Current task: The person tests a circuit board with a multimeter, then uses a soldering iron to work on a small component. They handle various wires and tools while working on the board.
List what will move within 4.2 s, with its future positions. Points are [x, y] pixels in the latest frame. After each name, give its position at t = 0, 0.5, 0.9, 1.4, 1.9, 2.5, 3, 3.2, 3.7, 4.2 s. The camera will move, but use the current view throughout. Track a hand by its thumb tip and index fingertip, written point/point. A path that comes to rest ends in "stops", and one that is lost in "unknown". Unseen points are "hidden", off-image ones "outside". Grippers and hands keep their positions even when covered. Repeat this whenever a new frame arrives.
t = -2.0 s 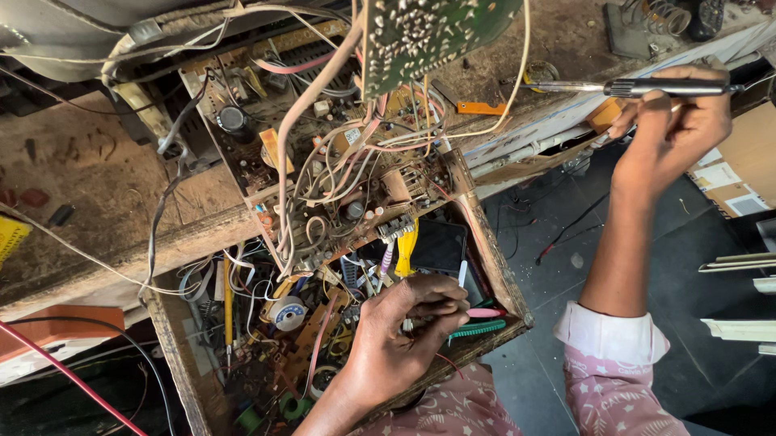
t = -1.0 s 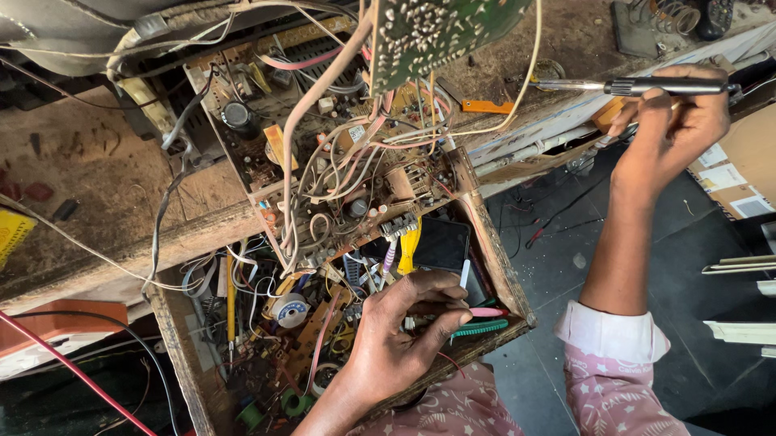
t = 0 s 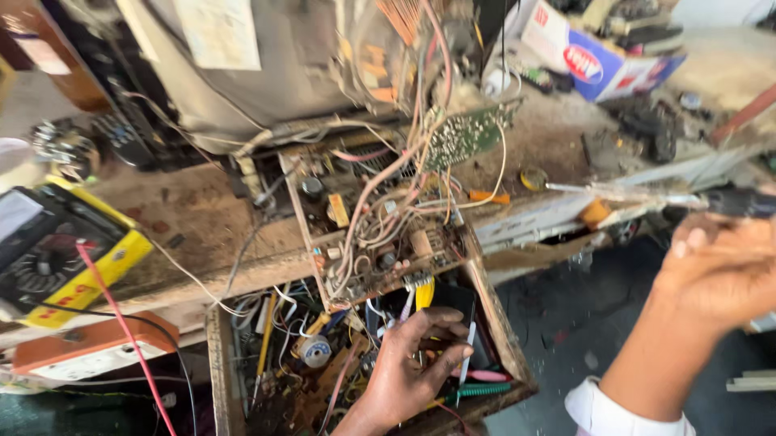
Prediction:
black-handled soldering iron: [709, 201] [707, 204] [695, 191] stops
right hand: outside/[741, 230] outside [774, 232]/[771, 210] [770, 230]/[769, 208] [772, 231]/[771, 209] [770, 229]/[769, 207] [772, 229]/[775, 208] [774, 232]/[775, 213] [773, 232]/[773, 210] outside/[769, 209]

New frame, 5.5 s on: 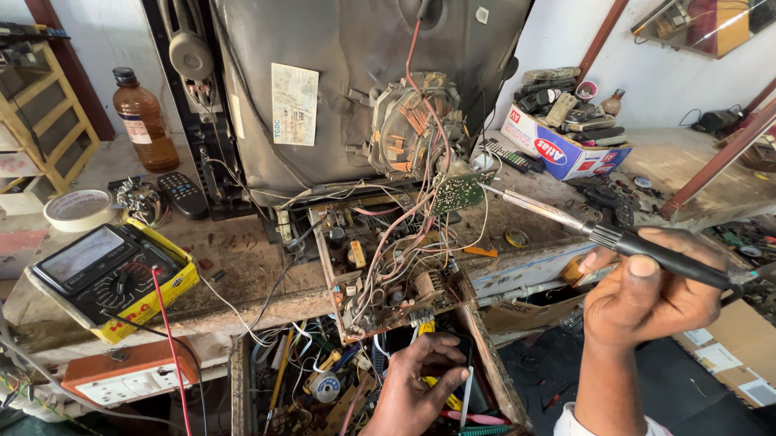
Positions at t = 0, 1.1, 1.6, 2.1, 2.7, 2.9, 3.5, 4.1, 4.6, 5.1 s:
black-handled soldering iron: [606, 237] hidden hidden hidden [644, 303] [557, 226] [552, 222] [619, 260] [601, 285] [592, 288]
small round yellow flux tin: [515, 239] [515, 239] [515, 239] [515, 239] [515, 239] [515, 239] [522, 243] [561, 278] [562, 289] [562, 291]
thin red board wire: hidden hidden [454, 299] [454, 299] [454, 299] [478, 297] hidden hidden hidden hidden
left hand: [464, 374]/[456, 347] [445, 387]/[440, 362] [367, 429]/[369, 405] [466, 381]/[486, 359] [510, 348]/[511, 341] [494, 303]/[492, 297] [458, 276]/[459, 271] [534, 300]/[531, 296] [522, 293]/[517, 293] [510, 293]/[505, 294]
right hand: [649, 255]/[654, 243] [681, 346]/[667, 337] unknown

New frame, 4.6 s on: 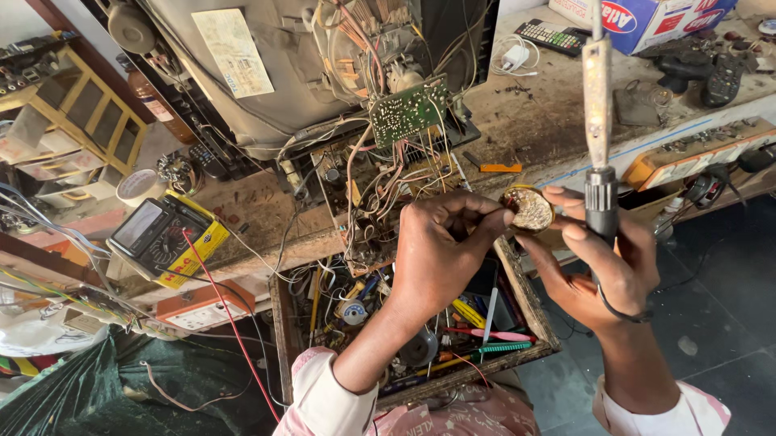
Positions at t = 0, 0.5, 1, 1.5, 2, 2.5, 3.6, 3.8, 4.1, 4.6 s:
black-handled soldering iron: [600, 194] [589, 198] [623, 158] [602, 112] [597, 118] [632, 108] [564, 141] stops
small round yellow flux tin: [527, 208] [519, 211] [545, 180] [563, 146] [557, 147] stops
left hand: [504, 215]/[501, 215] [492, 216]/[489, 217] [483, 208]/[480, 206] [419, 127]/[414, 125] [414, 117]/[413, 116] stops
right hand: [521, 242]/[571, 229] [515, 239]/[561, 232] [548, 206]/[596, 186] [553, 153]/[584, 122] [555, 155]/[581, 127] [616, 136]/[623, 120] [606, 158]/[598, 146] stops

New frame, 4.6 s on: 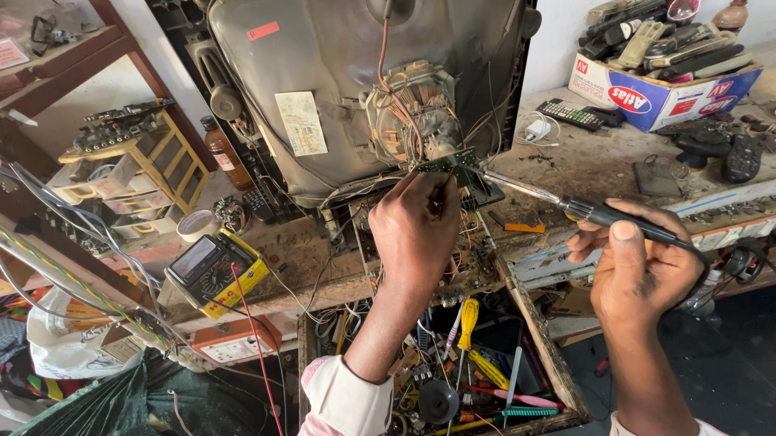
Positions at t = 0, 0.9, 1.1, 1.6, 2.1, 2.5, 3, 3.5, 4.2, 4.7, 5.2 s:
black-handled soldering iron: [580, 208] [590, 208] [591, 207] [597, 209] [606, 212] [688, 215] [750, 212] [715, 197] [712, 202] hidden hidden
thin red board wire: hidden hidden hidden hidden hidden hidden [448, 180] [450, 178] [444, 218] stops
large dusty TV main circuit board: [464, 245] [464, 245] [464, 245] [464, 245] [464, 245] [464, 245] [464, 245] [464, 245] [464, 245] [464, 245] [403, 253]
left hand: [450, 181]/[446, 185] [448, 183]/[444, 184] [448, 181]/[443, 184] [452, 184]/[448, 184] [452, 184]/[449, 184] [444, 194]/[441, 188] [442, 193]/[438, 188] [441, 185]/[442, 180] [391, 319]/[387, 301] [341, 413]/[342, 396] [386, 329]/[386, 313]
right hand: [621, 227]/[612, 211] [632, 225]/[622, 212] [634, 226]/[624, 211] [640, 228]/[629, 217] [649, 230]/[640, 223] [729, 238]/[725, 230] [766, 225]/[746, 236] [715, 222]/[703, 220] [681, 220]/[684, 212] [537, 310]/[538, 304] [522, 275]/[522, 271]

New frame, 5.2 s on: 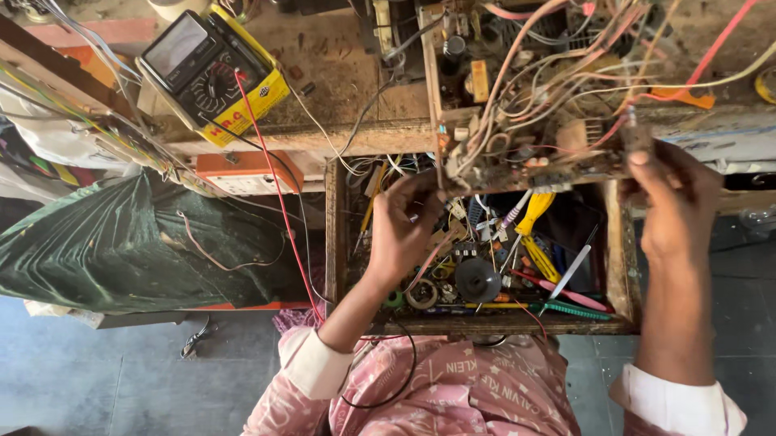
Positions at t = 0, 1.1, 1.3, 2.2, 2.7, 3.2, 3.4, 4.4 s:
large dusty TV main circuit board: [533, 103] [555, 136] [562, 120] [541, 89] [539, 74] [540, 71] [540, 71] hidden
left hand: [444, 194]/[446, 174] [459, 234]/[459, 212] [452, 230]/[452, 208] [448, 179]/[447, 161] [441, 157]/[439, 135] [391, 100]/[388, 79] [378, 108]/[387, 93] [288, 311]/[292, 304]
right hand: [643, 160]/[638, 153] [680, 186]/[667, 185] [672, 180]/[665, 172] [654, 114]/[645, 113] [647, 99]/[636, 111] [647, 30]/[653, 29] outside unknown

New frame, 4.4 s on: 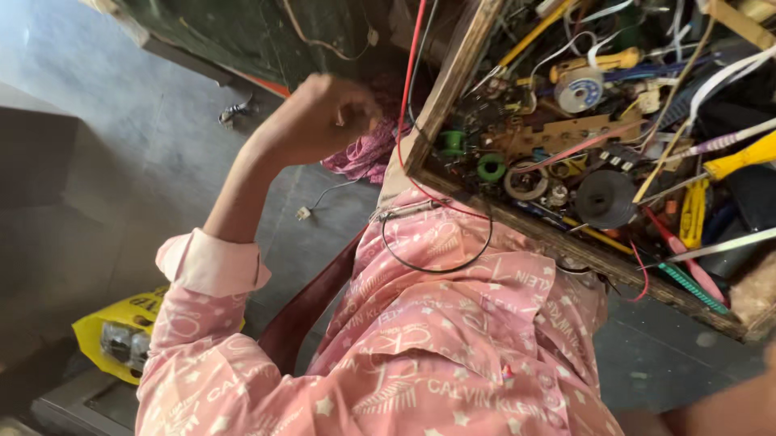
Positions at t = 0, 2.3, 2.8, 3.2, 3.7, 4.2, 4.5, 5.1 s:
off-white power plug with cord: [303, 213] [266, 171] [336, 35] [351, 8] outside outside outside outside
left hand: [362, 122]/[369, 115] [294, 157]/[279, 155] [363, 61]/outside [388, 14]/outside outside outside outside outside

